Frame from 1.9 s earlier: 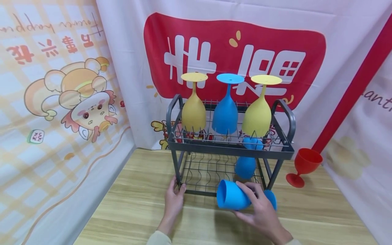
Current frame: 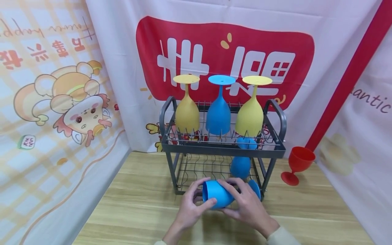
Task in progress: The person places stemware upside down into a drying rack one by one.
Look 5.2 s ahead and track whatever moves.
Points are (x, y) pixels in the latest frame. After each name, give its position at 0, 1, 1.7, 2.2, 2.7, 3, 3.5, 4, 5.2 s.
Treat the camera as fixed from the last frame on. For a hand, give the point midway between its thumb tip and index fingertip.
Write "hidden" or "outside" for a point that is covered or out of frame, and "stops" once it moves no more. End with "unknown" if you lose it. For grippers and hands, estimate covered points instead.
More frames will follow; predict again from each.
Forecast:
blue plastic goblet: (222, 193) (217, 188) (218, 192) (222, 189) (222, 177) (221, 171) (221, 167) (219, 163) (218, 163)
left hand: (209, 187) (210, 194) (210, 196) (170, 178) (176, 178) stops
right hand: (216, 195) (219, 190) (214, 193) (218, 188) (219, 175) (219, 171) (218, 167) (216, 163) (223, 168)

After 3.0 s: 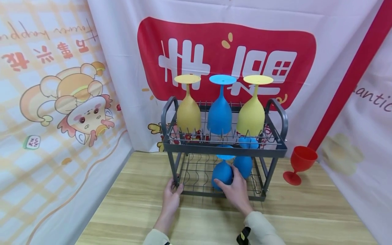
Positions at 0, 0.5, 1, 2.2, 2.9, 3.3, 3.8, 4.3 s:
blue plastic goblet: (223, 170) (222, 166) (220, 163) stops
right hand: (221, 170) (220, 166) (218, 162) (224, 167) (268, 188) (291, 175) (304, 164) (302, 158)

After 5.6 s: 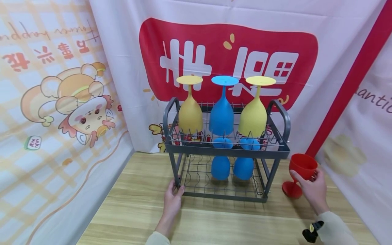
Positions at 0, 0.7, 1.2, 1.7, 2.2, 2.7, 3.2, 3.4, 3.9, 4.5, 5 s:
red plastic goblet: (301, 171) (297, 172) (285, 181) (256, 185) (234, 189) (228, 190) (229, 191) (228, 191) (225, 192) (220, 184) (220, 188)
left hand: (179, 180) (178, 180) (179, 180) (179, 180) (179, 180) (179, 180) (177, 181) (197, 182) (212, 185) (200, 181) (206, 192)
right hand: (301, 168) (295, 170) (281, 178) (252, 184) (226, 188) (219, 190) (219, 189) (218, 191) (217, 193) (221, 195) (221, 193)

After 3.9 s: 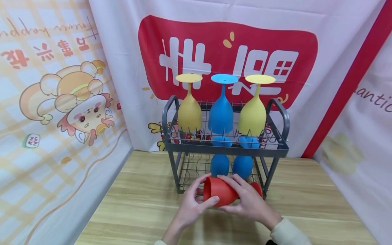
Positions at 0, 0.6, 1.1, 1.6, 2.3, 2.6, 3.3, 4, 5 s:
red plastic goblet: (224, 191) (219, 182) (218, 186) (217, 192) (220, 190) (218, 188) (204, 172) (200, 168) (196, 161)
left hand: (211, 184) (199, 179) (206, 191) (215, 198) (175, 183) (175, 181) (178, 180) stops
right hand: (216, 191) (220, 193) (220, 191) (212, 194) (215, 190) (213, 188) (200, 173) (196, 171) (195, 164)

